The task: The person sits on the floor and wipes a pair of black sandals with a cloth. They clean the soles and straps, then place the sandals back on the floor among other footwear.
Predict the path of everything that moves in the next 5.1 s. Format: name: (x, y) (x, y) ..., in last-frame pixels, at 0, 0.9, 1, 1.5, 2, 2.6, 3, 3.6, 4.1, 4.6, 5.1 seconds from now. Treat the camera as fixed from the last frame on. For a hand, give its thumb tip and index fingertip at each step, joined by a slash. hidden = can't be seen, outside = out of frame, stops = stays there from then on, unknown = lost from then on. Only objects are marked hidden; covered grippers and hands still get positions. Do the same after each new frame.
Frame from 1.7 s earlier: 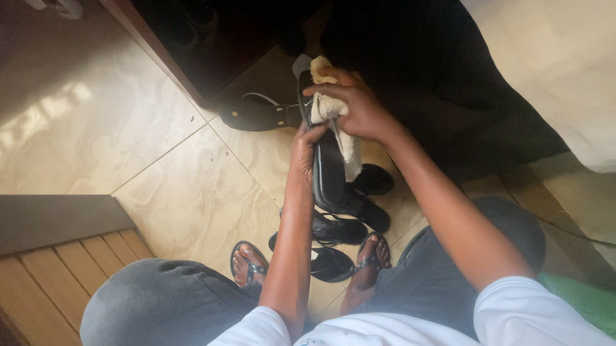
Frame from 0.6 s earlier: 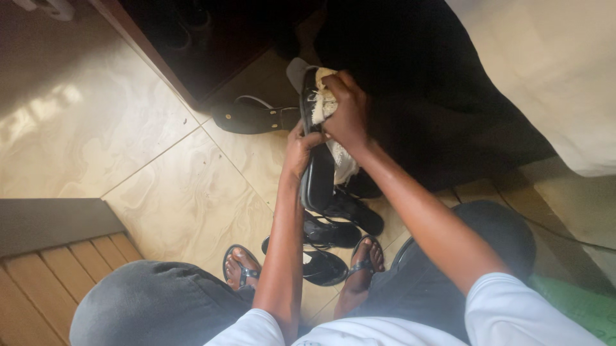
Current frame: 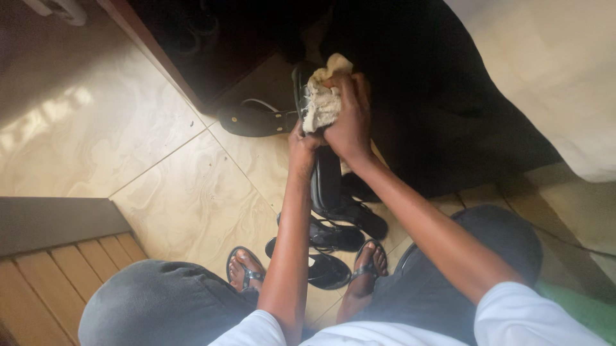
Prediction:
black slide sandal: (322, 146) (311, 122) (322, 127) (322, 136) (339, 136) (329, 132) (324, 128) (299, 131) (306, 133) (308, 128) (337, 131)
off-white cloth: (322, 98) (356, 97) (343, 93) (323, 102) (355, 84) (343, 80) (372, 78) (317, 106) (329, 106) (346, 102) (378, 84)
left hand: (321, 139)/(319, 111) (322, 135)/(294, 92) (322, 129)/(309, 103) (333, 139)/(322, 111) (338, 151)/(328, 116) (330, 147)/(321, 107) (329, 139)/(326, 108) (294, 123)/(293, 108) (299, 125)/(297, 109) (300, 123)/(295, 102) (333, 139)/(335, 115)
right hand: (316, 109)/(329, 84) (355, 94)/(360, 86) (336, 102)/(348, 75) (322, 111)/(329, 90) (350, 86)/(361, 63) (347, 87)/(351, 66) (379, 64)/(386, 47) (313, 120)/(324, 99) (319, 120)/(328, 90) (337, 99)/(338, 91) (367, 78)/(367, 74)

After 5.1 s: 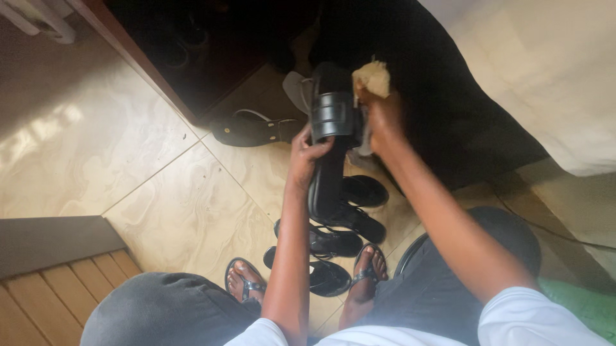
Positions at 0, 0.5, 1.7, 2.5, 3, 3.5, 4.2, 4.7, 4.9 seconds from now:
black slide sandal: (332, 136) (304, 143) (305, 130) (312, 146) (287, 147) (332, 156) (333, 155) (325, 155) (330, 153)
off-white cloth: (370, 88) (335, 114) (333, 105) (325, 98) (302, 123) (329, 102) (337, 94) (330, 114) (335, 99)
left hand: (328, 144)/(329, 121) (295, 131)/(296, 125) (297, 130)/(291, 116) (305, 141)/(311, 131) (278, 133)/(282, 123) (323, 150)/(325, 138) (328, 155)/(327, 138) (321, 152)/(321, 137) (321, 148)/(320, 131)
right hand: (359, 83)/(359, 80) (325, 104)/(324, 105) (328, 96)/(329, 87) (317, 107)/(320, 84) (307, 134)/(301, 110) (342, 106)/(325, 90) (347, 95)/(339, 86) (325, 120)/(310, 99) (347, 99)/(339, 89)

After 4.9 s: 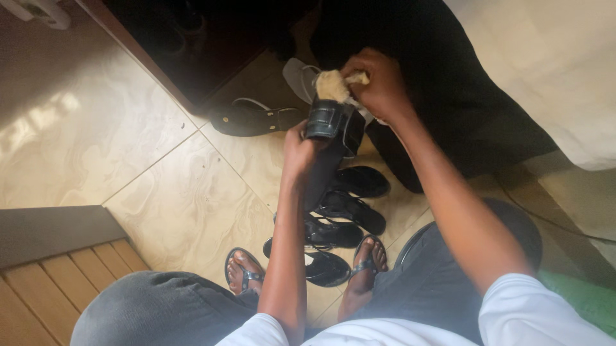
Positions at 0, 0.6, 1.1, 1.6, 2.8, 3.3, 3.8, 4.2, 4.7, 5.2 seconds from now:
black slide sandal: (333, 144) (301, 123) (280, 101) (291, 92) (288, 125) (287, 127) (300, 107) (289, 105) (265, 109) (254, 112)
off-white cloth: (339, 88) (361, 96) (301, 135) (300, 130) (267, 91) (301, 142) (310, 110) (291, 105) (233, 76) (266, 122)
left hand: (324, 140)/(323, 122) (288, 120)/(284, 106) (276, 116)/(285, 109) (279, 112)/(298, 102) (248, 116)/(276, 101) (249, 119)/(266, 107) (271, 96)/(289, 86) (240, 83)/(274, 72) (196, 98)/(229, 80) (193, 100)/(229, 89)
right hand: (351, 88)/(343, 78) (374, 69)/(379, 54) (297, 148)/(290, 115) (297, 130)/(305, 103) (300, 143)/(289, 127) (313, 126)/(306, 118) (306, 85)/(289, 82) (298, 73)/(297, 80) (280, 125)/(275, 96) (267, 139)/(265, 107)

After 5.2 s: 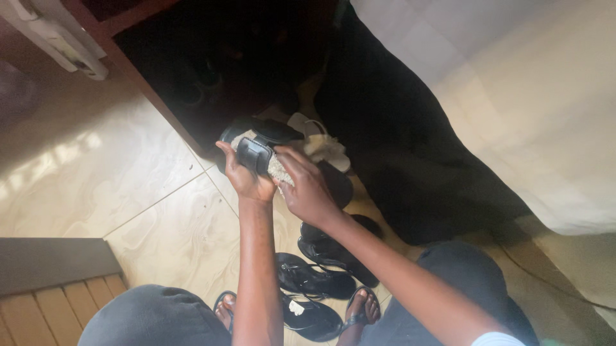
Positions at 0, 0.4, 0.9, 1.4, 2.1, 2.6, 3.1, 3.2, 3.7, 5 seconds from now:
black slide sandal: (269, 156) (281, 159) (304, 162) (252, 159) (298, 171) (254, 164) (298, 177) (291, 174) (303, 178) (302, 171)
off-white cloth: (279, 165) (301, 186) (311, 181) (275, 178) (295, 179) (272, 185) (300, 190) (296, 187) (304, 196) (308, 200)
left hand: (218, 143)/(249, 135) (241, 138)/(267, 135) (266, 139)/(290, 136) (213, 146)/(243, 139) (263, 137)/(283, 135) (221, 149)/(249, 143) (263, 146)/(289, 146) (254, 147)/(282, 146) (266, 149)/(289, 146) (269, 149)/(288, 145)
right hand: (279, 180)/(279, 153) (285, 179)/(279, 149) (306, 168)/(304, 150) (296, 203)/(278, 191) (301, 172)/(292, 166) (290, 200)/(279, 193) (311, 186)/(302, 178) (311, 192)/(303, 187) (308, 182)/(304, 178) (288, 190)/(292, 167)

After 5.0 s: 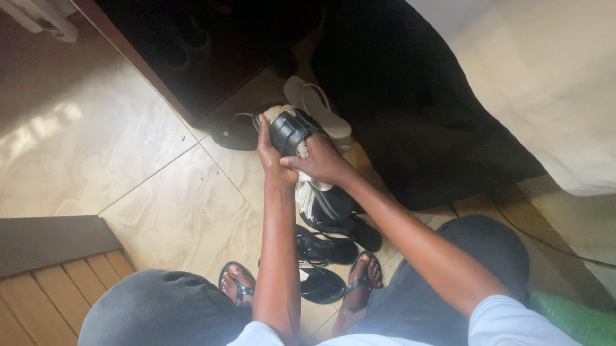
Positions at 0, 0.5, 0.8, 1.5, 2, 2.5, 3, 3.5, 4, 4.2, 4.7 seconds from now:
black slide sandal: (296, 142) (277, 134) (287, 144) (273, 137) (296, 135) (304, 151) (277, 145) (261, 136) (250, 139) (259, 134) (271, 138)
off-white cloth: (304, 173) (294, 155) (296, 163) (291, 156) (306, 156) (288, 104) (283, 155) (281, 150) (274, 158) (276, 151) (292, 170)
left hand: (260, 118)/(281, 113) (240, 117)/(267, 115) (252, 116)/(272, 113) (237, 117)/(262, 114) (265, 114)/(282, 112) (267, 115)/(293, 111) (227, 127)/(254, 113) (212, 132)/(238, 114) (192, 140)/(219, 117) (209, 132)/(240, 117) (218, 127)/(249, 113)
right hand: (283, 162)/(285, 138) (286, 164)/(287, 149) (297, 152)/(289, 145) (294, 160)/(288, 142) (310, 144)/(301, 128) (297, 148)/(293, 141) (294, 162)/(285, 159) (306, 172)/(292, 170) (279, 188)/(285, 172) (283, 168)/(281, 154) (292, 174)/(283, 153)

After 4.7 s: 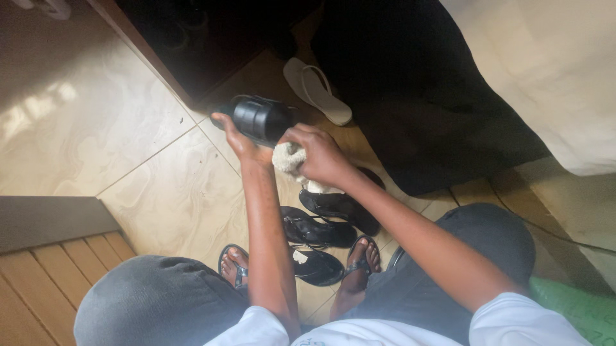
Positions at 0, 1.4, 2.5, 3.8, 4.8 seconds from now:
black slide sandal: (269, 129) (251, 127) (254, 130) (244, 125) (242, 126)
off-white cloth: (292, 161) (297, 132) (308, 140) (284, 136) (283, 140)
left hand: (215, 117)/(247, 103) (185, 133)/(209, 105) (186, 137)/(207, 104) (222, 130)/(248, 113) (217, 131)/(246, 112)
right hand: (291, 165)/(283, 144) (295, 134)/(306, 101) (302, 135)/(310, 101) (294, 144)/(298, 116) (296, 147)/(297, 120)

